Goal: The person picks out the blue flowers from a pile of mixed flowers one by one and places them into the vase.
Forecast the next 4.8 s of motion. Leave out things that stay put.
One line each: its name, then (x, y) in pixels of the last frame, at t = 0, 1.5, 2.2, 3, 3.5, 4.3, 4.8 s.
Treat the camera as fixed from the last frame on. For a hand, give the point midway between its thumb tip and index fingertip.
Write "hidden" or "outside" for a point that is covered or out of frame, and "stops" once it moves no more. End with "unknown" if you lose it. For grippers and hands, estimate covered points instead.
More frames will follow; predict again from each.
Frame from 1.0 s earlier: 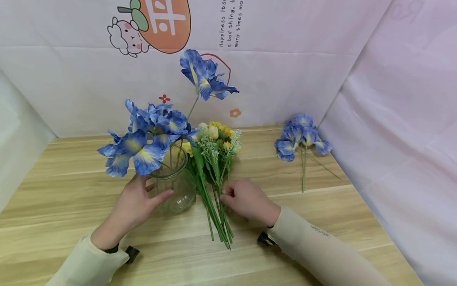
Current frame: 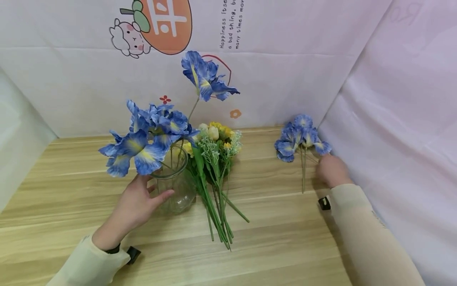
blue iris flower: hidden (248, 113) (131, 154) (89, 152) (107, 161) (116, 152) (127, 147)
left hand: (170, 176) (178, 217) (174, 180) (142, 169) (144, 173) (144, 157) (150, 154)

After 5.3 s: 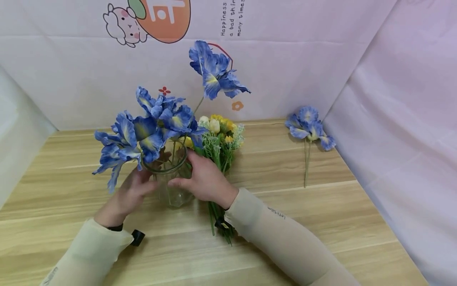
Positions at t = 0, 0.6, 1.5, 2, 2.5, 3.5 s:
blue iris flower: (310, 130) (310, 130) (318, 119) (322, 112) (315, 95) (235, 78)
right hand: (179, 167) (286, 145) unknown

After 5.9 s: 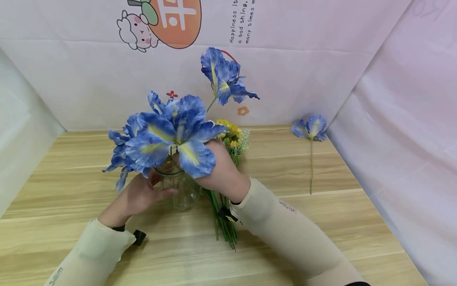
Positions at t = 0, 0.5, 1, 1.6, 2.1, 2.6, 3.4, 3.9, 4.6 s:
blue iris flower: (311, 131) (311, 131) (311, 131) (311, 131) (312, 131) (329, 101) (134, 92) (116, 91) (123, 86)

